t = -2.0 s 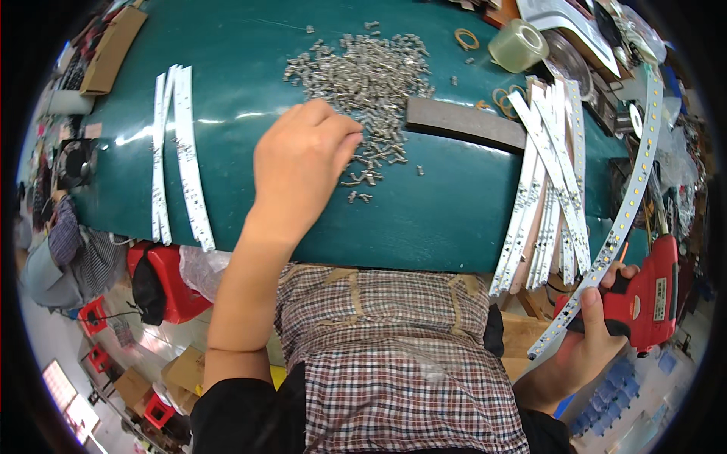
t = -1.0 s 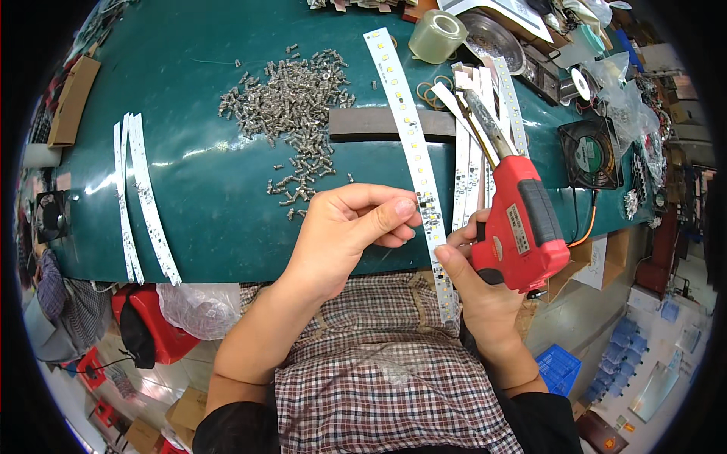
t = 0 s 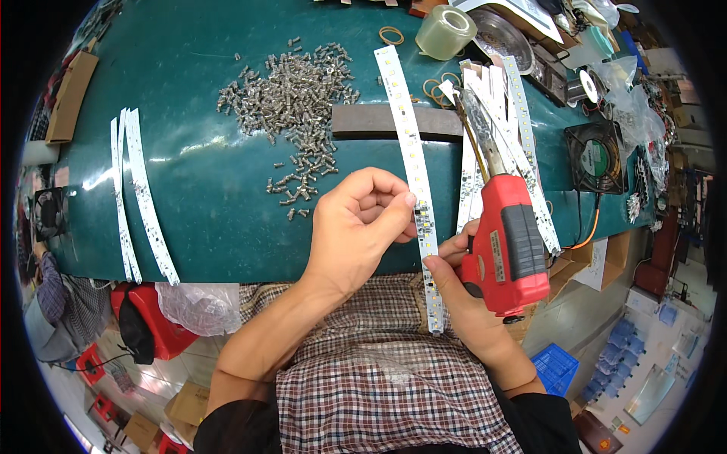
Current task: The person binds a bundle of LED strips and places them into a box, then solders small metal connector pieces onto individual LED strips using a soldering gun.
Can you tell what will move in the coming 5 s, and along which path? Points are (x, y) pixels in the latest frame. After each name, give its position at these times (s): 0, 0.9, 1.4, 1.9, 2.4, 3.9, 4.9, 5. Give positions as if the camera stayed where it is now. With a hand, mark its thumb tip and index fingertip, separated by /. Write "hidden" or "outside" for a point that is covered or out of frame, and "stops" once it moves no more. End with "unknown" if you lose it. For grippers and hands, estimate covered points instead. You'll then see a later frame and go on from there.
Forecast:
red soldering gun: (508, 241) (505, 294) (498, 290) (590, 271) (545, 164) (535, 210) (520, 205) (519, 212)
white LED strip: (513, 150) (513, 150) (513, 150) (513, 150) hidden (429, 177) (422, 185) (422, 188)
small metal connector: (415, 201) (403, 175) (401, 177) (398, 173) hidden hidden hidden hidden
small metal connector: hidden hidden hidden hidden hidden (410, 201) (417, 215) (417, 215)
left hand: (409, 194)/(410, 193) (390, 179)/(400, 164) (389, 177)/(401, 164) (394, 182)/(402, 168) (411, 193)/(415, 162) (395, 199)/(402, 183) (406, 210)/(406, 198) (406, 213)/(405, 202)
right hand: (425, 265)/(452, 227) (455, 313)/(461, 299) (450, 308)/(457, 294) (547, 259)/(556, 247) (536, 189)/(557, 166) (442, 246)/(477, 201) (439, 241)/(468, 204) (436, 246)/(466, 208)

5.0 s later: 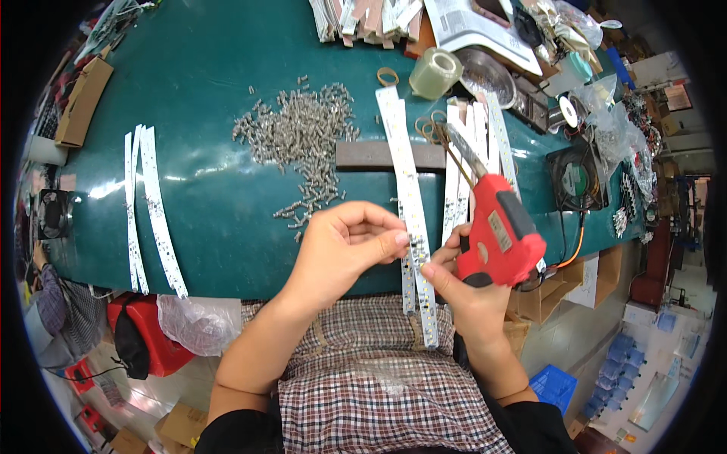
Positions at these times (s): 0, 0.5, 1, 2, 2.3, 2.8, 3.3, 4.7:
red soldering gun: (500, 233) (478, 242) (491, 250) (502, 301) (486, 307) (474, 304) (473, 304) (566, 285)
white LED strip: (413, 216) (405, 224) (382, 213) (382, 214) (382, 214) (381, 213) (381, 212) (375, 214)
small metal connector: (409, 238) (404, 235) (378, 223) (377, 213) (376, 209) (376, 210) (376, 211) hidden
left hand: (400, 237)/(399, 228) (398, 229)/(396, 225) (376, 216)/(373, 215) (373, 217)/(375, 198) (368, 215)/(375, 198) (366, 211)/(376, 192) (367, 212)/(375, 197) (361, 216)/(369, 199)
right hand: (427, 265)/(452, 231) (413, 268)/(441, 239) (425, 274)/(453, 247) (448, 317)/(463, 287) (440, 328)/(448, 313) (430, 325)/(437, 311) (430, 325)/(437, 311) (538, 288)/(541, 281)

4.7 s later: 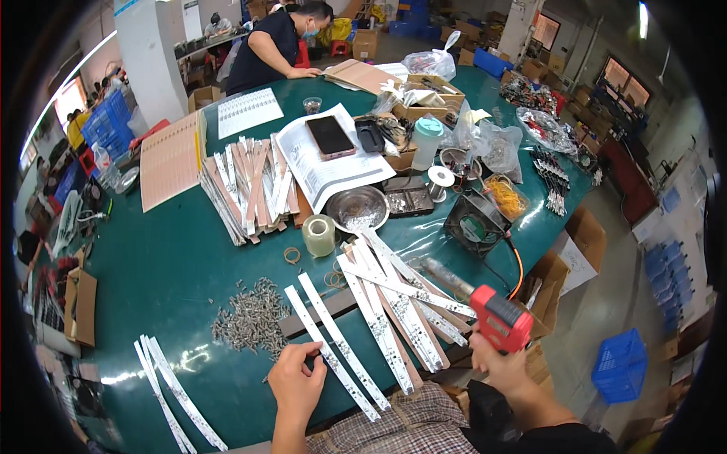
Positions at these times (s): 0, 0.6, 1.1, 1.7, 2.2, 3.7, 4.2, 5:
red soldering gun: (500, 318) (493, 265) (467, 260) (457, 254) (457, 245) (543, 259) (546, 283) (538, 275)
white LED strip: (338, 339) (338, 339) (338, 339) (338, 339) (338, 339) (338, 339) (346, 342) (186, 398)
white LED strip: (327, 354) (326, 355) (329, 355) (329, 355) (329, 355) (329, 355) (333, 353) (183, 411)
left hand: (319, 359)/(318, 347) (322, 363)/(318, 349) (322, 361)/(317, 349) (417, 412)/(410, 415) outside (292, 286)/(279, 280) (317, 264)/(302, 276) (151, 324)/(143, 336)
right hand: (474, 338)/(477, 329) (490, 265)/(474, 267) (473, 248)/(446, 254) (466, 240)/(438, 245) (466, 233)/(438, 239) (521, 282)/(516, 256) (522, 308)/(520, 272) (511, 303)/(509, 273)

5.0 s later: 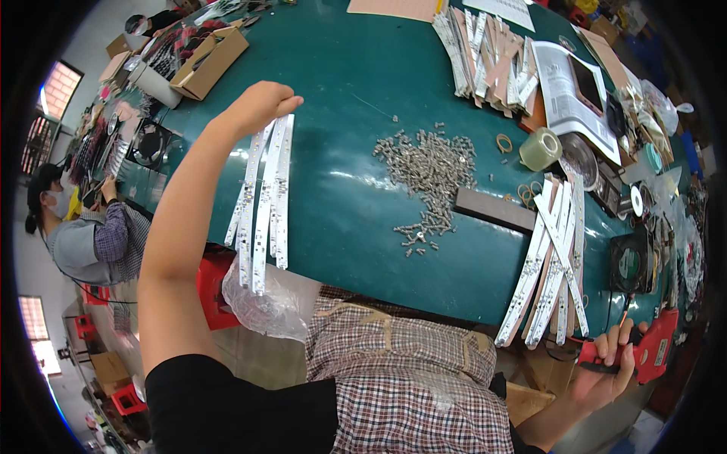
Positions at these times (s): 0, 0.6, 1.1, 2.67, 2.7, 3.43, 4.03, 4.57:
red soldering gun: (653, 346) (654, 336) (653, 325) (606, 356) (599, 351) (573, 346) (592, 354) (596, 349)
white LED strip: (266, 202) (278, 189) (269, 180) hidden hidden hidden hidden hidden
left hand: (302, 100)/(279, 107) (292, 114)/(282, 108) (304, 202)/(242, 170) outside outside outside outside outside
right hand: (627, 347)/(640, 324) (630, 336)/(628, 329) (628, 330)/(622, 327) (583, 360)/(590, 340) (576, 356)/(583, 335) (563, 363)/(563, 349) (563, 354)/(572, 335) (561, 350)/(574, 328)

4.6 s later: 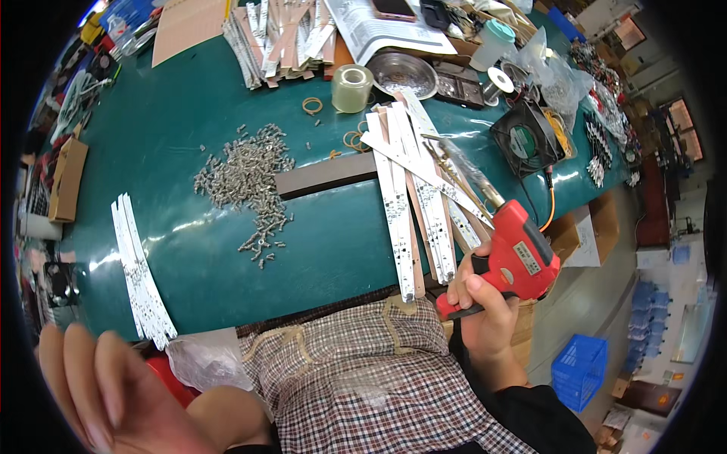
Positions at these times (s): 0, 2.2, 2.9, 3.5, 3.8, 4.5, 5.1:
red soldering gun: (520, 255) (508, 206) (499, 190) (499, 191) (501, 197) (512, 221) (501, 248)
right hand: (472, 279)/(479, 246) (464, 234)/(467, 230) (460, 215)/(468, 193) (464, 216)/(468, 202) (465, 224)/(467, 211) (470, 248)/(473, 219) (472, 272)/(471, 250)

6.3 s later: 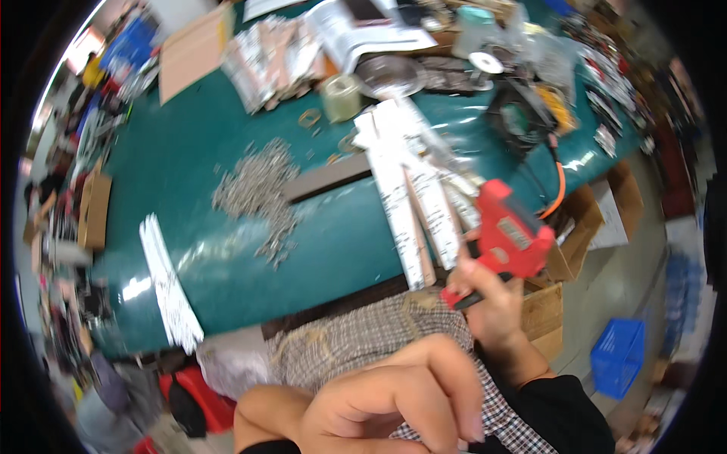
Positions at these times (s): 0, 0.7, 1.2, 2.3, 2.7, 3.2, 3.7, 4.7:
red soldering gun: (509, 233) (529, 153) (450, 156) (643, 139) (543, 113) (404, 181) (405, 189) (413, 204)
white LED strip: (413, 166) (413, 166) (413, 166) (587, 120) (440, 140) (292, 210) (311, 225) (326, 227)
small metal connector: hidden hidden hidden hidden (249, 176) (311, 241) (325, 243) (336, 238)
left hand: outside/(441, 450) outside outside (212, 162)/(212, 163) (239, 178)/(246, 171) (296, 245)/(305, 227) (312, 246)/(315, 230) (328, 236)/(326, 221)
right hand: (465, 264)/(472, 234) (495, 184)/(513, 153) (466, 179)/(463, 144) (585, 152)/(596, 137) (481, 168)/(500, 115) (339, 255)/(365, 189) (345, 260)/(370, 201) (354, 263)/(371, 208)

